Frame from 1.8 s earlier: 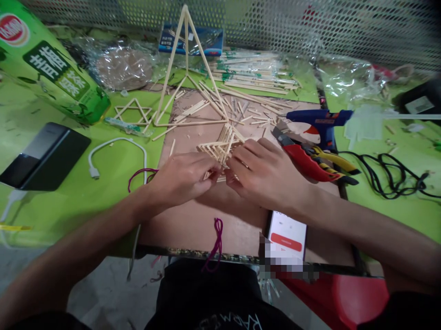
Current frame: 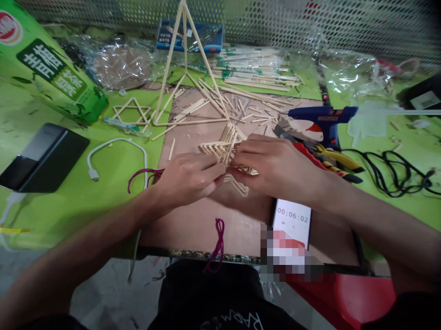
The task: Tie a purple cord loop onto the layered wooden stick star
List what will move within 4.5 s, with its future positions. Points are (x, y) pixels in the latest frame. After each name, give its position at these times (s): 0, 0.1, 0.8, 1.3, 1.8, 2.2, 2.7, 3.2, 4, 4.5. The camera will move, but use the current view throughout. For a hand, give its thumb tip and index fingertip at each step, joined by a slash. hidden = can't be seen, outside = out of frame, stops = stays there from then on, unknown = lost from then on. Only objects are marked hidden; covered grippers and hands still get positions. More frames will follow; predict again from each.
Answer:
layered wooden stick star: (229, 159) (229, 159) (229, 157) (227, 161) (226, 161) (226, 163) (227, 164) (224, 164) (221, 166) (219, 165)
left hand: (218, 172)/(215, 177) (216, 172)/(215, 178) (215, 175)/(217, 180) (220, 177)/(221, 173) (217, 189)/(219, 186) (217, 203)/(221, 192) (214, 201)/(223, 190) (211, 189)/(216, 182) (220, 188)/(227, 185) (224, 187)/(227, 183)
right hand: (234, 168)/(233, 169) (233, 169)/(233, 169) (234, 172)/(235, 175) (234, 187)/(238, 180) (234, 190)/(235, 181) (235, 193)/(236, 184) (234, 194)/(239, 186) (235, 189)/(236, 182) (240, 192)/(234, 183) (238, 185)/(233, 179)

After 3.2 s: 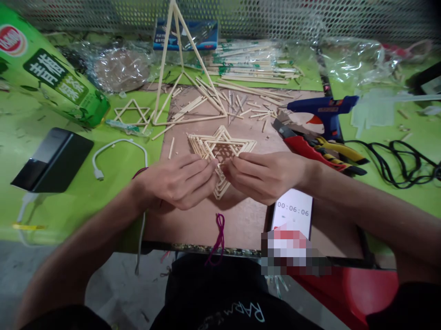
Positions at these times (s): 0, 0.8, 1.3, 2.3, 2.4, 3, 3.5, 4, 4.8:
layered wooden stick star: (222, 159) (218, 162) (217, 161) (219, 163) (219, 163) (221, 164) (221, 163) (222, 164) (231, 164)
left hand: (209, 185)/(214, 178) (218, 183)/(225, 181) (222, 182)/(225, 178) (221, 186)/(226, 182) (220, 186)/(226, 182) (223, 188)/(230, 185) (219, 186)/(229, 185) (218, 191)/(225, 191) (221, 192)/(227, 193)
right hand: (233, 184)/(234, 177) (238, 187)/(232, 178) (236, 180)/(231, 174) (242, 188)/(231, 177) (242, 189)/(232, 177) (242, 188)/(234, 177) (243, 187)/(233, 177) (240, 189)/(235, 179) (237, 189)/(234, 181)

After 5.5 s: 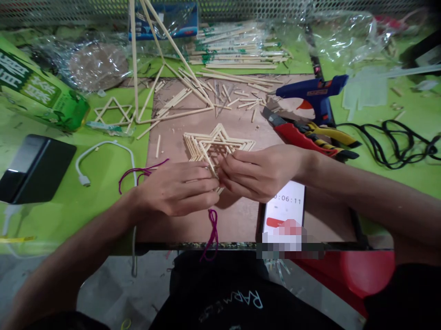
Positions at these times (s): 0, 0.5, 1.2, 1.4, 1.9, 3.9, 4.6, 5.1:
left hand: (214, 199)/(217, 198) (213, 194)/(215, 193) (210, 191)/(214, 191) (208, 190)/(214, 188) (213, 203)/(215, 204) (212, 202)/(214, 200) (207, 196)/(213, 196) (214, 201)/(215, 199)

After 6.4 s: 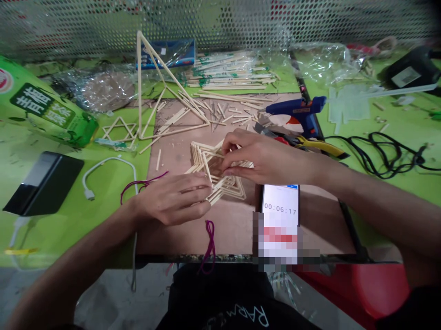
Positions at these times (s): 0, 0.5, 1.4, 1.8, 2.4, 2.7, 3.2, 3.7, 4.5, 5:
layered wooden stick star: (217, 172) (215, 173) (216, 169) (216, 168) (211, 171) (209, 167) (209, 168) stops
left hand: (203, 207)/(208, 205) (202, 196)/(212, 197) (207, 190)/(205, 188) (209, 189)/(204, 188) (206, 197)/(212, 193) (204, 187)/(210, 182) (205, 200)/(213, 192) (208, 198)/(216, 194) (208, 215)/(214, 204) (205, 214)/(214, 205)
right hand: (226, 171)/(223, 173) (220, 175)/(218, 181) (223, 188)/(222, 185) (226, 190)/(221, 187) (228, 194)/(220, 188) (226, 187)/(218, 180) (225, 191)/(219, 182) (225, 196)/(219, 186) (225, 195)/(218, 185) (225, 198)/(221, 188)

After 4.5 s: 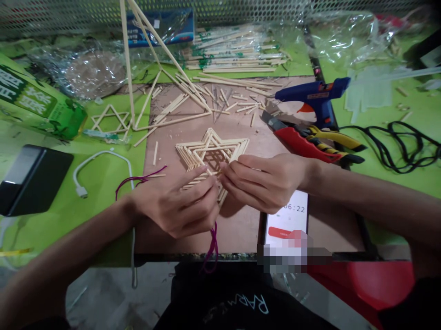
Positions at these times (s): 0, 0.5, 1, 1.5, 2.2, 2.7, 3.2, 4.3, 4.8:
left hand: (210, 215)/(217, 203) (207, 213)/(217, 204) (208, 199)/(214, 193) (216, 204)/(208, 201) (207, 183)/(199, 172) (197, 179)/(195, 170) (206, 189)/(216, 136) (211, 194)/(216, 140) (213, 201)/(216, 153)
right hand: (229, 192)/(221, 181) (229, 196)/(225, 185) (228, 194)/(228, 185) (228, 193)/(223, 184) (227, 177)/(223, 172) (226, 176)/(220, 167) (221, 174)/(219, 167) (225, 185)/(225, 179) (225, 189)/(227, 181)

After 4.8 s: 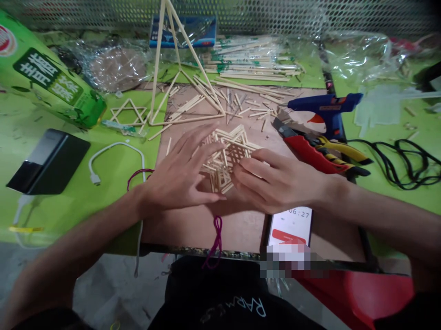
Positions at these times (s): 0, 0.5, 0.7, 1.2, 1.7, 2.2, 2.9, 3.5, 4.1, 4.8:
left hand: (223, 198)/(231, 151) (217, 174)/(221, 168) (218, 170)/(221, 168) (218, 170)/(221, 168) (215, 171)/(222, 172) (217, 171)/(223, 168) (217, 173)/(220, 173) (220, 173)/(225, 168) (217, 173)/(222, 174) (220, 173)/(224, 172)
right hand: (236, 187)/(238, 180) (232, 173)/(236, 170) (231, 169)/(235, 166) (232, 168)/(235, 166) (232, 169)/(233, 164) (232, 168)/(234, 165) (235, 169)/(234, 166) (234, 168)/(231, 164) (233, 164)/(234, 166) (242, 162)/(235, 165)

